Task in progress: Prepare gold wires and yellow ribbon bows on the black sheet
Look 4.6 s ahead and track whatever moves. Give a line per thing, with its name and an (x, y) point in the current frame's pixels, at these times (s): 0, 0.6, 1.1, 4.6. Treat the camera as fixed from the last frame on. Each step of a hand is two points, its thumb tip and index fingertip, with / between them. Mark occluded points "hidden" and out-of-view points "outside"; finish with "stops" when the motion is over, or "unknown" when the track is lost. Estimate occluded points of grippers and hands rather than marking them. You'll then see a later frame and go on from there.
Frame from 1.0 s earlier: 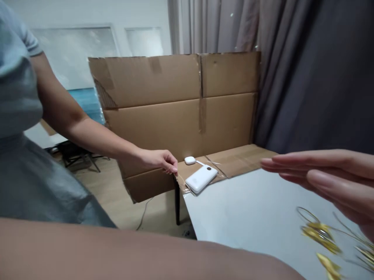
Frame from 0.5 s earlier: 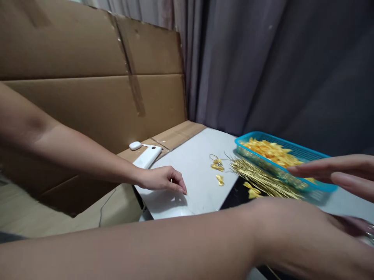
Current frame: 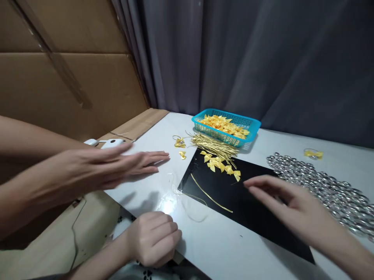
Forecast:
thin gold thread: (192, 199) (182, 194) (185, 193) (155, 205)
left hand: (181, 231)/(185, 231) (161, 174)/(163, 172) (162, 172)/(163, 175) (126, 211)/(131, 211)

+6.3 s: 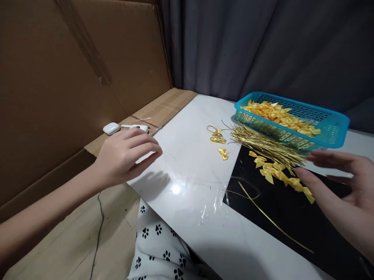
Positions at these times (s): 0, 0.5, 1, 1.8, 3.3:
thin gold thread: (228, 191) (191, 181) (192, 182) (187, 185) (227, 199)
left hand: (157, 153)/(159, 154) (173, 149)/(174, 151) (179, 157)/(180, 159) (175, 161)/(175, 165) (164, 152)/(164, 155)
right hand: (293, 167)/(300, 156) (191, 178)/(192, 184) (202, 162)/(199, 156) (183, 175)/(176, 180) (242, 172)/(226, 180)

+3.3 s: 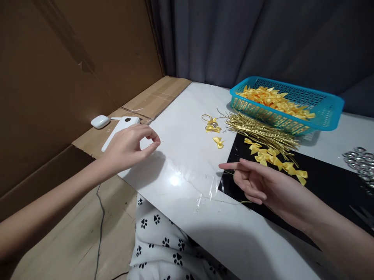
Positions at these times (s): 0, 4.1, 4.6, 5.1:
thin gold thread: (222, 187) (262, 175) (261, 181) (225, 193)
left hand: (156, 142)/(157, 146) (159, 148)/(158, 151) (164, 150)/(164, 152) (174, 158)/(176, 160)

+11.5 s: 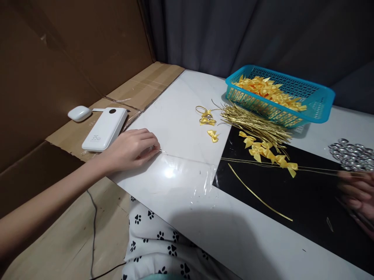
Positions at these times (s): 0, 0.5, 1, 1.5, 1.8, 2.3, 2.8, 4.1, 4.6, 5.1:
thin gold thread: (251, 163) (258, 167) (241, 170) (256, 182) (230, 173) (234, 159) (228, 171) (273, 180) (359, 237) (307, 214)
left hand: (157, 150)/(157, 152) (164, 154)/(163, 157) (163, 153)/(162, 153) (178, 160)/(179, 162) (159, 140)/(158, 141) (156, 138)/(154, 139) (160, 142)/(158, 142) (203, 155)/(200, 157) (229, 164)/(224, 166) (238, 155)/(236, 157)

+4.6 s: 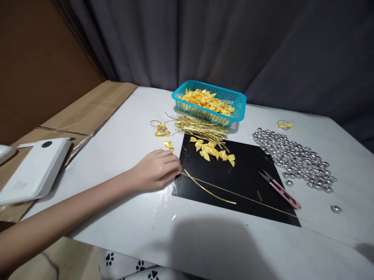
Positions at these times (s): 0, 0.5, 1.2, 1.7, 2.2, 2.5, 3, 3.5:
thin gold thread: (260, 203) (229, 198) (191, 165) (262, 199) (242, 206) (212, 187) (211, 171) (245, 154)
left hand: (179, 171)/(178, 173) (180, 163)/(181, 164) (167, 158)/(167, 160) (179, 162)/(179, 165) (192, 165)/(195, 168) (189, 168)/(195, 172) (192, 161)/(195, 139) (245, 168)/(251, 181)

